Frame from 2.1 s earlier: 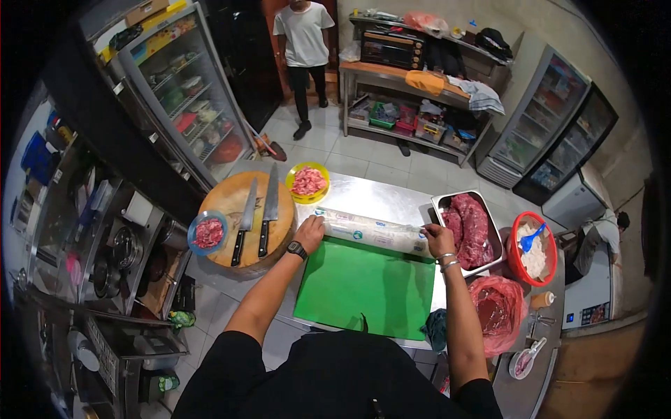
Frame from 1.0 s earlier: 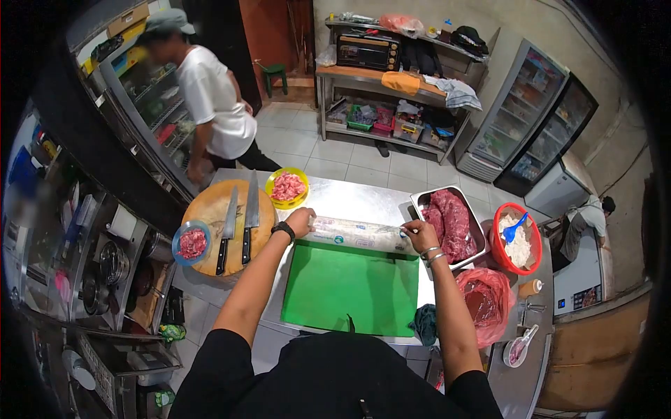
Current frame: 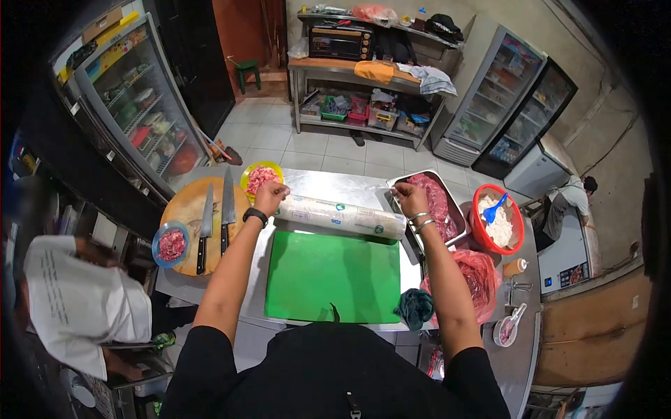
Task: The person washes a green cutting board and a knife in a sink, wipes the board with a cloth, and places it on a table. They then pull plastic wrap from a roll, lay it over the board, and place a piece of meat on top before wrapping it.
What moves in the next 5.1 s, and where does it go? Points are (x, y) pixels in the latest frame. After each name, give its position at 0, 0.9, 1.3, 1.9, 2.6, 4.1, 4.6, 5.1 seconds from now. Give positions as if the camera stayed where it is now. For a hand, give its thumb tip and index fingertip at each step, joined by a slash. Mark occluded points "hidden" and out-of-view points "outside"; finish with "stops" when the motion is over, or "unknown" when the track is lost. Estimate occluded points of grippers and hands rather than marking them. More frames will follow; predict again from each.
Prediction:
roll of plastic wrap: (340, 217) (342, 222) (340, 223) (341, 225) (341, 225) (340, 221) (339, 225) (340, 239)
dark teal cloth: (415, 308) (415, 308) (415, 308) (416, 300) (447, 351) (499, 303) stops
clear plastic wrap sheet: (338, 193) (349, 238) (337, 276) (338, 276) (337, 275) (341, 265) (342, 188) (338, 260)
left hand: (288, 192)/(287, 191) (263, 234)/(264, 230) (276, 311)/(282, 308) (286, 320)/(294, 311) (287, 321)/(294, 310) (281, 291)/(286, 288) (257, 173)/(259, 167) (253, 264)/(254, 261)
right hand: (392, 190)/(393, 189) (433, 240)/(427, 232) (383, 325)/(379, 321) (412, 303)/(418, 290) (469, 337)/(465, 335) (413, 290)/(405, 282) (430, 179)/(425, 167) (437, 259)/(426, 253)

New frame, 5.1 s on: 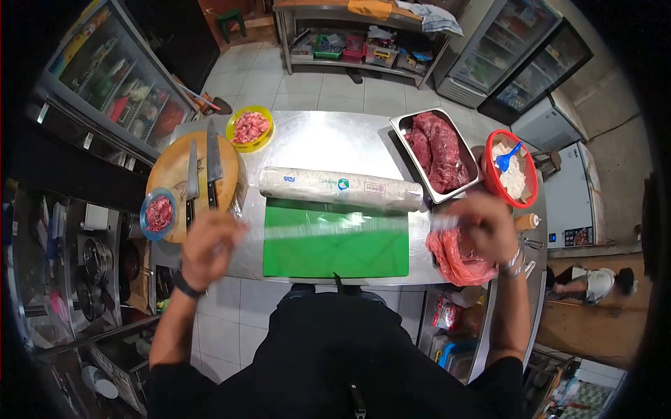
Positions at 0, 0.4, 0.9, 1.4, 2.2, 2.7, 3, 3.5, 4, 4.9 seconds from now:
roll of plastic wrap: (341, 189) (340, 196) (340, 197) (339, 168) stops
clear plastic wrap sheet: (339, 218) (335, 251) (338, 234) (338, 234) (338, 234) (336, 228) (337, 228) (337, 230) (336, 231) (332, 226)
left hand: (236, 234)/(237, 231) (283, 295)/(287, 291) (265, 282)/(261, 287) (272, 165)/(271, 160) (304, 193)/(295, 169) (328, 243)/(320, 212) (339, 249)/(332, 217) (337, 246)/(331, 216) (310, 246)/(303, 221) unknown
right hand: (458, 219)/(446, 212) (389, 288)/(384, 285) (414, 273)/(415, 272) (413, 173)/(408, 174) (407, 179)/(412, 178) (383, 255)/(395, 261) (382, 254)/(390, 260) (399, 260)/(404, 264) (387, 259)/(384, 248) (388, 259)/(387, 247)

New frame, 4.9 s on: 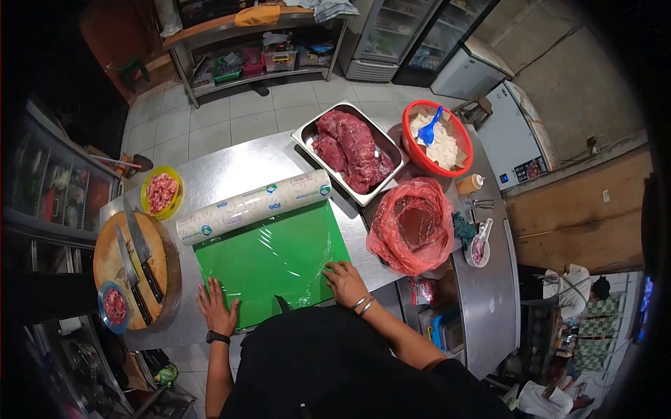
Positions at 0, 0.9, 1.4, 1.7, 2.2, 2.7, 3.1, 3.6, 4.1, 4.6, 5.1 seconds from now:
long piece of raw meat: (358, 147) (353, 137) (355, 134) (369, 140) (379, 156) (312, 239) (263, 266) (261, 273) (258, 279) (262, 272) (264, 271)
clear plastic wrap sheet: (270, 262) (275, 266) (275, 266) (275, 266) (275, 266) (275, 266) (275, 266) (275, 266) (282, 252) (274, 249) (272, 252)
right hand: (331, 283)/(326, 272) (344, 164)/(376, 129) (349, 158)/(379, 133) (370, 136)/(375, 137) (392, 164)/(383, 163) (340, 261)/(317, 231) (283, 277)/(265, 258) (292, 285)/(281, 253) (330, 302)/(334, 298) (334, 308)/(337, 309) (346, 315)/(351, 315)

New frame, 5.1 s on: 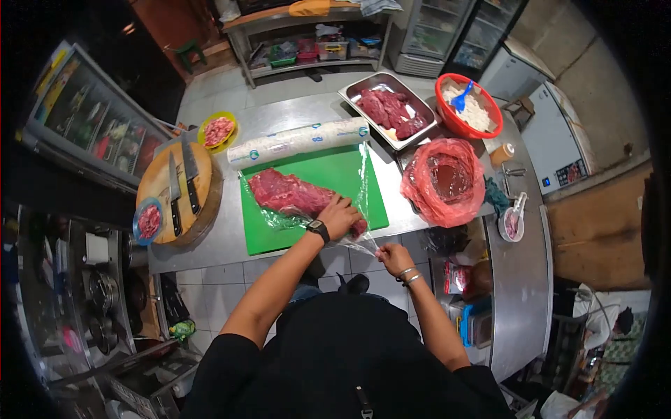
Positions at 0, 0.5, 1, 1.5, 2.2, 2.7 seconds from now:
long piece of raw meat: (304, 199) (301, 199) (298, 197) (292, 195) (287, 193) (280, 190)
left hand: (352, 220)/(359, 216) (323, 241)/(337, 222) (351, 247)/(354, 217) (350, 240)/(350, 224) (334, 213)/(330, 210) (311, 202)/(308, 198)
right hand: (376, 251)/(381, 254) (372, 252)/(380, 259) (381, 248)/(388, 250) (344, 199)/(348, 205) (328, 198)/(327, 199) (321, 228)/(318, 186)

